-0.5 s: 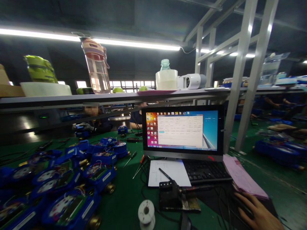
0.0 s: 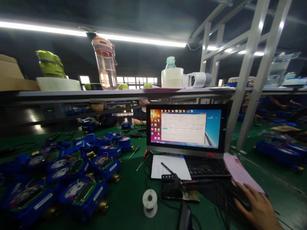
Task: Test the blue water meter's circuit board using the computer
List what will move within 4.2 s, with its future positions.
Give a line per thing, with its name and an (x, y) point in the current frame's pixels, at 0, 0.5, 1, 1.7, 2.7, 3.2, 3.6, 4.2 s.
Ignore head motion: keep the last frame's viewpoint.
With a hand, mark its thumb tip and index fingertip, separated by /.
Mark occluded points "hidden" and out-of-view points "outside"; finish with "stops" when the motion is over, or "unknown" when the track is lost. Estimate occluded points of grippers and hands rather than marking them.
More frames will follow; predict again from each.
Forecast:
black computer mouse: (239, 196) (235, 211) (235, 211) (235, 211) (235, 211) (235, 211) hidden hidden
right hand: (237, 198)/(238, 184) (215, 218)/(216, 204) outside outside outside outside outside/(156, 228) outside

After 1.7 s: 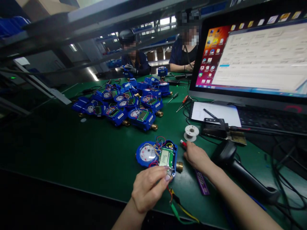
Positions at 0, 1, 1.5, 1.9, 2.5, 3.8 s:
red lighter: (185, 146) (194, 189) (192, 187) (195, 154) stops
test connector with colored wires: (171, 191) (180, 206) (178, 204) (161, 190) (161, 186) (161, 182)
left hand: (166, 178)/(169, 180) (177, 193)/(183, 189) (176, 192)/(180, 189) (157, 177)/(161, 177) (157, 176)/(161, 175) (156, 175)/(160, 175)
right hand: (188, 151)/(186, 150) (187, 171)/(195, 199) (186, 167)/(193, 195) (194, 155)/(196, 148) (195, 162)/(196, 153) (200, 162)/(201, 151)

